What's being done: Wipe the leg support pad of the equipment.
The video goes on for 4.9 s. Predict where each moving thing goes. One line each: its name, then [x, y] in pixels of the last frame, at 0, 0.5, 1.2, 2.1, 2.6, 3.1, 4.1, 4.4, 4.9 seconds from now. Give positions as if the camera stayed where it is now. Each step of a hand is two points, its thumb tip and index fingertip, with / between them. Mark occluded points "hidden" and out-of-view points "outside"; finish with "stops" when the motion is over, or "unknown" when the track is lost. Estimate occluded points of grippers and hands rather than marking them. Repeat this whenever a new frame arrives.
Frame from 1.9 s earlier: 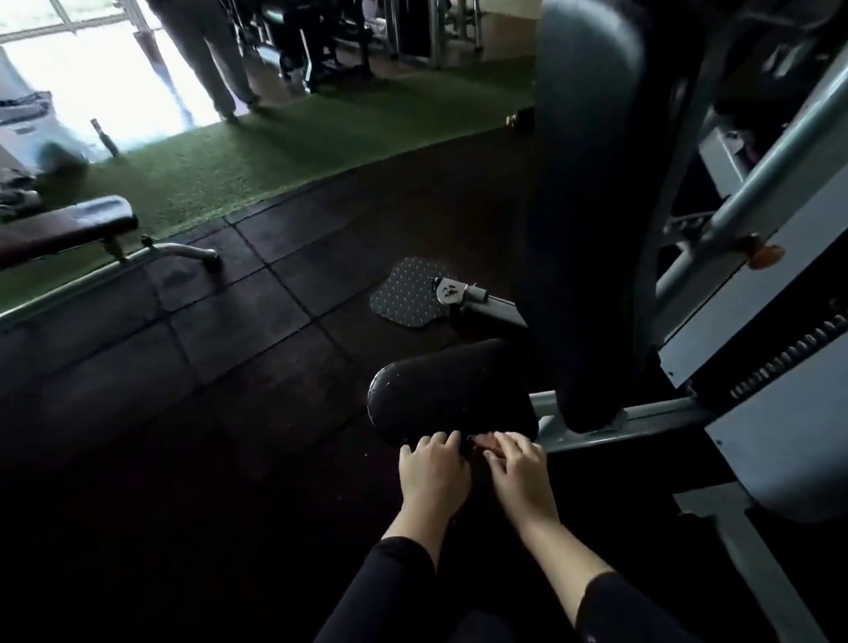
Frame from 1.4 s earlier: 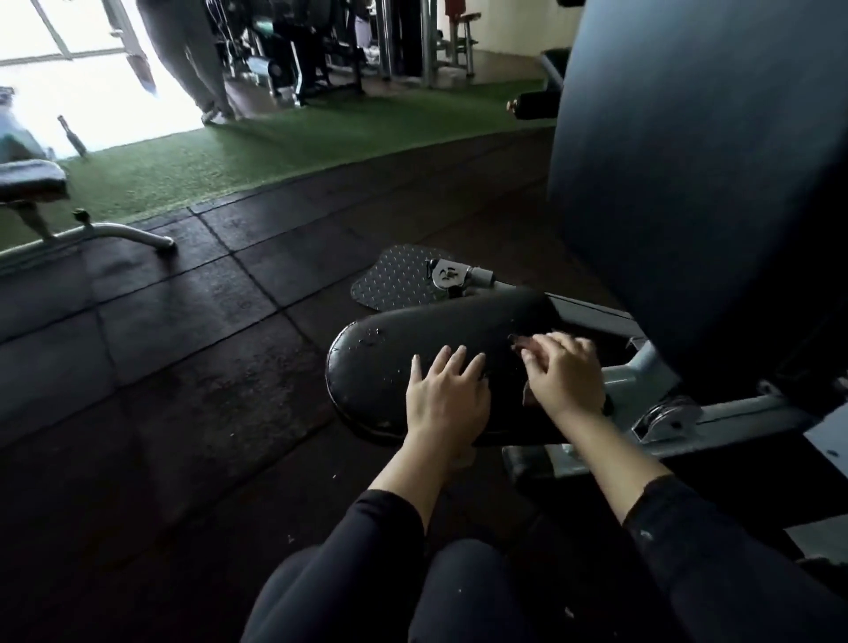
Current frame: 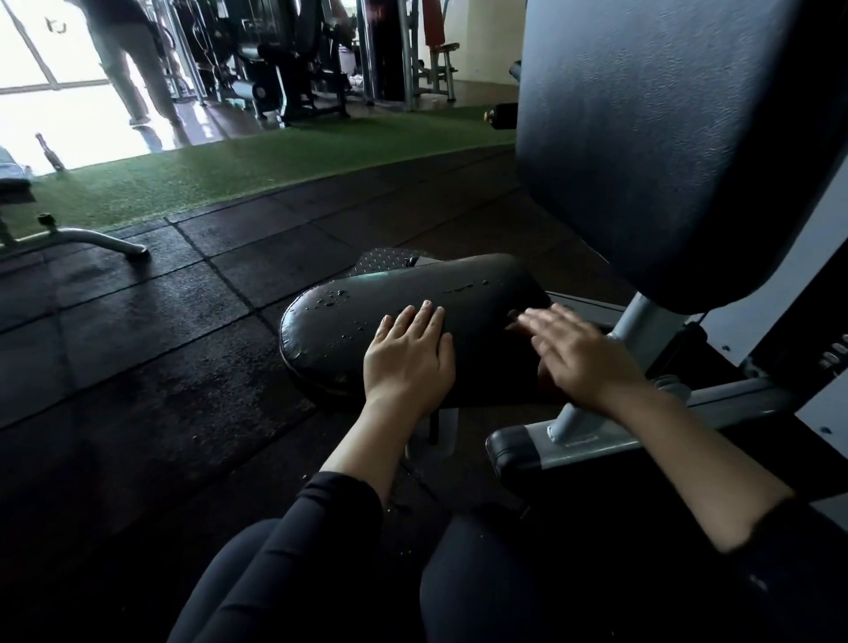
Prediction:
small brown cloth: [526, 334] [516, 335] [463, 307] [484, 262] [457, 264] [465, 281] [409, 301] [390, 276] [400, 280]
left hand: [444, 330]/[436, 298] [447, 329]/[437, 295] [455, 318]/[440, 281] [453, 316]/[439, 280] [454, 317]/[441, 280] [449, 313]/[435, 278] [340, 308]/[316, 282] [337, 310]/[311, 284] [336, 313]/[310, 285]
right hand: [530, 333]/[518, 311] [521, 342]/[501, 321] [462, 299]/[449, 278] [489, 254]/[481, 245] [456, 265]/[449, 251] [465, 275]/[462, 260] [416, 305]/[402, 281] [384, 281]/[383, 259] [400, 284]/[394, 260]

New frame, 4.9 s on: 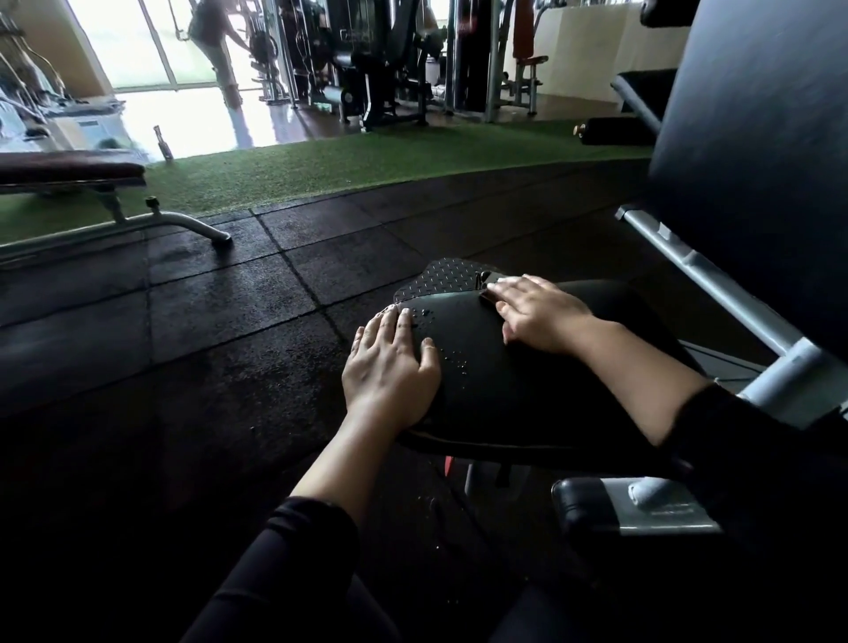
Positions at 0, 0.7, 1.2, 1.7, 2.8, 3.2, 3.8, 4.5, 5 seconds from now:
small brown cloth: [494, 302] [494, 302] [496, 361] [518, 373] [476, 391] [484, 393] [438, 339] [462, 316] [432, 310]
left hand: [425, 333]/[398, 298] [422, 333]/[397, 299] [422, 333]/[398, 300] [420, 334]/[398, 301] [452, 344]/[402, 304] [481, 335]/[441, 286] [474, 361]/[454, 325] [468, 314]/[473, 291] [437, 294]/[441, 285]
right hand: [494, 308]/[489, 279] [491, 310]/[490, 279] [497, 363]/[478, 326] [524, 385]/[496, 347] [497, 351]/[487, 318] stops

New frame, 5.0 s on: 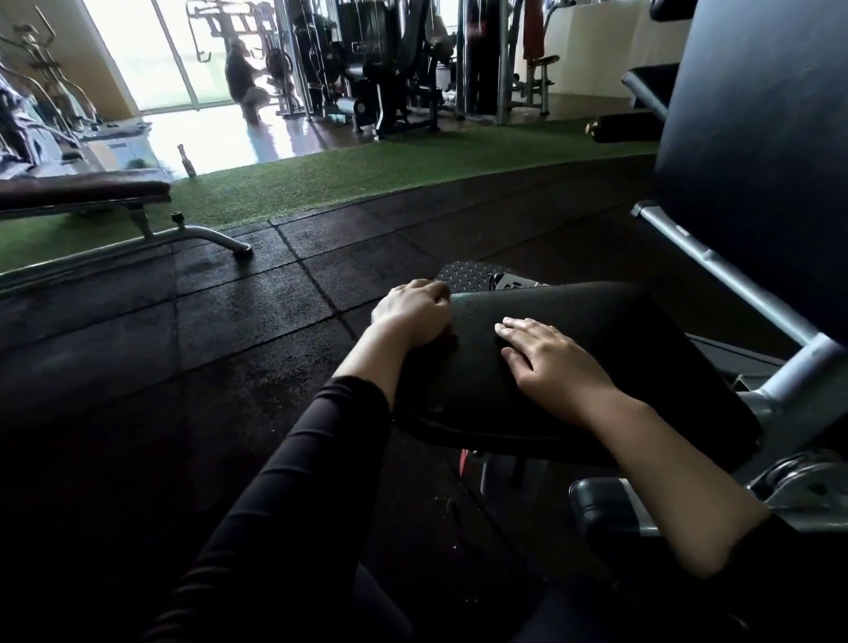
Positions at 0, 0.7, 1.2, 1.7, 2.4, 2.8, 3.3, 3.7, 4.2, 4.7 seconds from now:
small brown cloth: [443, 312] [436, 343] [410, 337] [480, 293] [521, 289] [591, 312] [610, 323] [585, 335] [453, 337] [427, 315]
left hand: [446, 296]/[451, 287] [391, 320]/[392, 302] [394, 340]/[383, 316] [392, 340]/[380, 315] [391, 340]/[381, 316] [484, 350]/[479, 323] [462, 349]/[459, 330] [414, 338]/[387, 311] [394, 344]/[378, 321] [393, 347]/[378, 321]
right hand: [501, 346]/[493, 319] [501, 348]/[496, 331] [399, 327]/[395, 301] [482, 292]/[476, 283] [524, 288]/[515, 279] [589, 287]/[575, 289] [603, 343]/[616, 315] [585, 344]/[577, 307] [456, 362]/[434, 325] [419, 318]/[412, 293]

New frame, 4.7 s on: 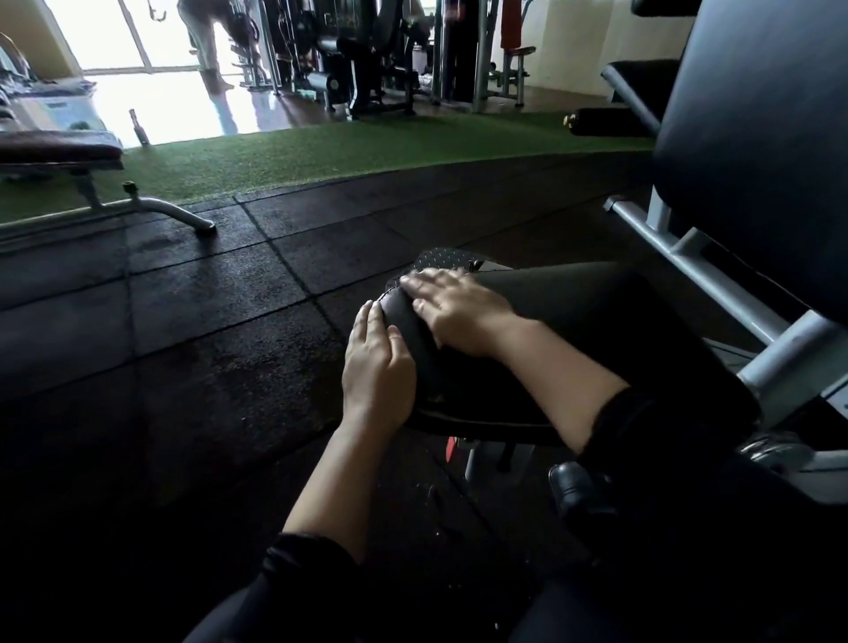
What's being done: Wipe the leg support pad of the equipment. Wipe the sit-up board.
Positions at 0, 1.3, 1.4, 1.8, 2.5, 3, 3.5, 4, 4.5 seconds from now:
small brown cloth: [421, 294] [469, 272] [470, 245] outside hidden outside outside outside outside
left hand: [388, 326]/[370, 300] [413, 285]/[395, 264] [407, 253]/[388, 239] outside unknown
right hand: [415, 297]/[406, 271] [490, 282]/[460, 258] [496, 248]/[466, 228] outside unknown

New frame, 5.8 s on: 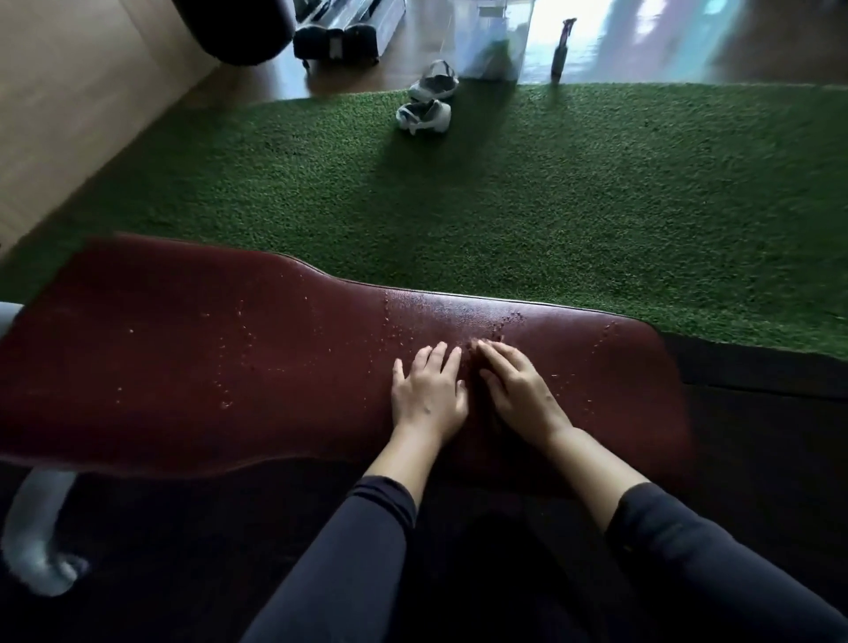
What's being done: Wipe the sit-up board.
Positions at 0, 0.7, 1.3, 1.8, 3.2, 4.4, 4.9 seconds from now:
small brown cloth: [477, 358] [491, 366] [513, 371] [539, 382] [542, 387] [559, 383] [562, 385]
left hand: [465, 382]/[458, 350] [464, 364]/[458, 330] [466, 367]/[460, 330] [473, 372]/[470, 338] [515, 384]/[518, 349] [522, 352]/[515, 344] [542, 368]/[549, 351]
right hand: [483, 376]/[480, 351] [490, 379]/[493, 343] [482, 403]/[512, 379] [583, 374]/[573, 375] [540, 373]/[538, 366] [588, 371]/[589, 355] [595, 373]/[591, 353]

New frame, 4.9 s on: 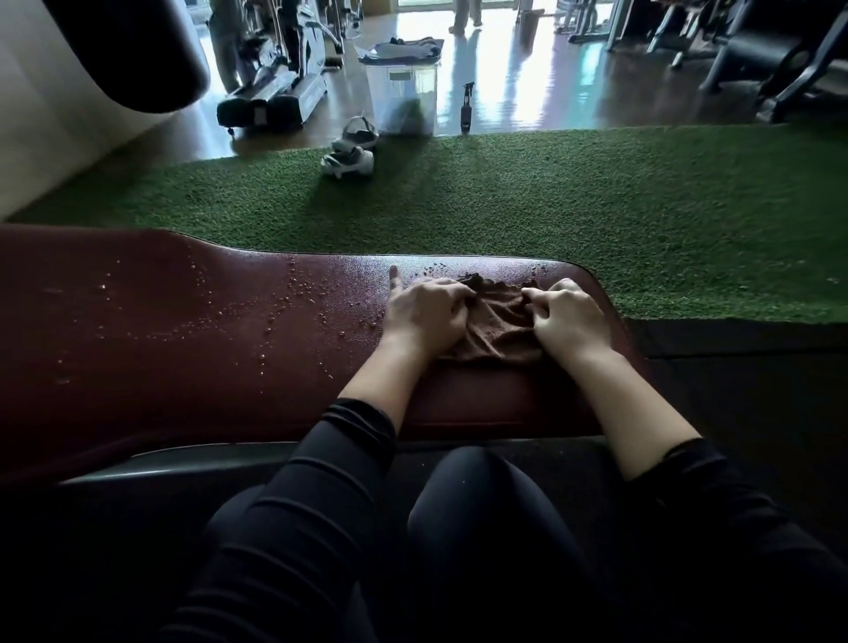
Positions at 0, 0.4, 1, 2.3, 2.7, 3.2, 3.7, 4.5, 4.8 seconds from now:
small brown cloth: [498, 323] [525, 325] [513, 318] [513, 329] [559, 345] [588, 325] [572, 322] [574, 324] [534, 297]
left hand: [472, 299]/[477, 287] [522, 302]/[515, 278] [515, 279]/[524, 257] [480, 302]/[488, 276] [532, 333]/[529, 300] [527, 329]/[527, 298] [525, 328]/[527, 296] [501, 312]/[484, 277] [492, 304]/[480, 270]
right hand: [529, 303]/[523, 288] [532, 328]/[570, 341] [537, 281]/[546, 269] [536, 347]/[516, 320] [557, 352]/[569, 306] [581, 325]/[581, 306] [571, 340]/[568, 304] [569, 344]/[575, 302] [527, 321]/[517, 284]

